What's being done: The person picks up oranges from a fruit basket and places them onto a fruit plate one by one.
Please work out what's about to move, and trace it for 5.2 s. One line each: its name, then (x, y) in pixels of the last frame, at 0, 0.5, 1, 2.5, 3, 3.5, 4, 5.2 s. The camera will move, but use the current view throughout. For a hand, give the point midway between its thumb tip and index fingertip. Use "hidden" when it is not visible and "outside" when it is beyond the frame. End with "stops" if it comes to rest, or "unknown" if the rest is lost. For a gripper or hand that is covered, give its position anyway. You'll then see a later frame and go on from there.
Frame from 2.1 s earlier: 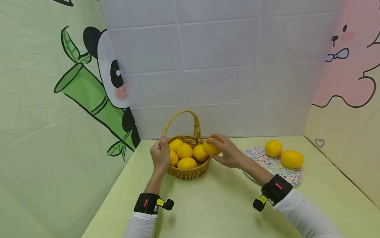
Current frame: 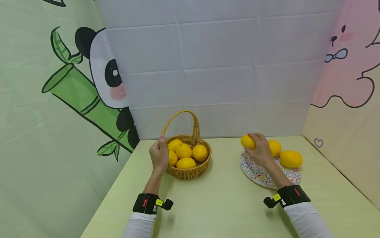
yellow-orange citrus fruit: (249, 142) (253, 145) (254, 148) (255, 149) (256, 153) stops
right hand: (241, 141) (245, 143) (244, 146) (244, 146) (242, 143) (232, 143) (223, 143) (191, 145)

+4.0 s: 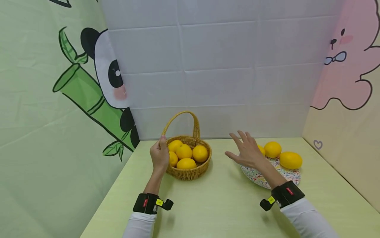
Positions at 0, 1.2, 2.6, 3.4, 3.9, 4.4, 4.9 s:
left hand: (160, 144) (158, 144) (151, 146) (152, 146) stops
right hand: (223, 144) (191, 146) (166, 152) (168, 152) (168, 152) (170, 149) (172, 146)

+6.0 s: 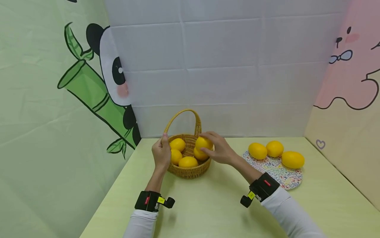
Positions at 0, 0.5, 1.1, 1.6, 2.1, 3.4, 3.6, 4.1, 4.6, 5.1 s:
yellow-orange citrus fruit: (204, 144) (217, 145) (230, 148) (240, 147) (249, 151) (250, 156) stops
right hand: (195, 142) (208, 143) (220, 146) (231, 146) (238, 151) (238, 159) (237, 159) stops

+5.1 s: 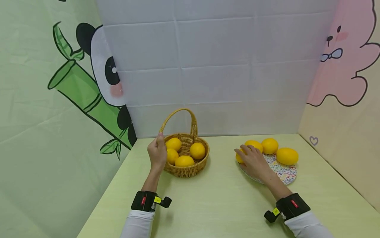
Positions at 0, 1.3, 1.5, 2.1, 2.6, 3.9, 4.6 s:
right hand: (231, 157) (211, 149) (205, 148) (192, 147) (186, 147) stops

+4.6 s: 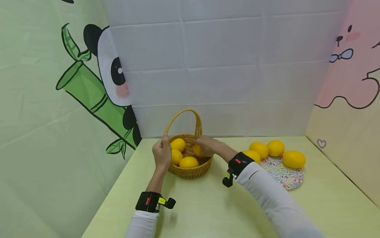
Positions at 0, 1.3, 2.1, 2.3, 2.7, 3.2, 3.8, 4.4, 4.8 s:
yellow-orange citrus fruit: (200, 150) (214, 145) (227, 154) (233, 156) (244, 156) (263, 152) (271, 153) (273, 157) (273, 158)
right hand: (190, 150) (205, 145) (218, 154) (223, 156) (235, 156) (253, 149) (261, 151) (261, 155) (261, 156)

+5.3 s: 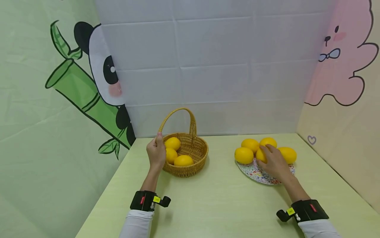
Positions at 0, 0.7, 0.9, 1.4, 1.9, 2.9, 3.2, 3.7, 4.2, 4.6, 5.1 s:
right hand: (254, 153) (252, 151) (251, 150) (247, 147) (231, 144) (194, 145) (187, 145) (177, 147) (173, 155) (172, 159) (172, 159)

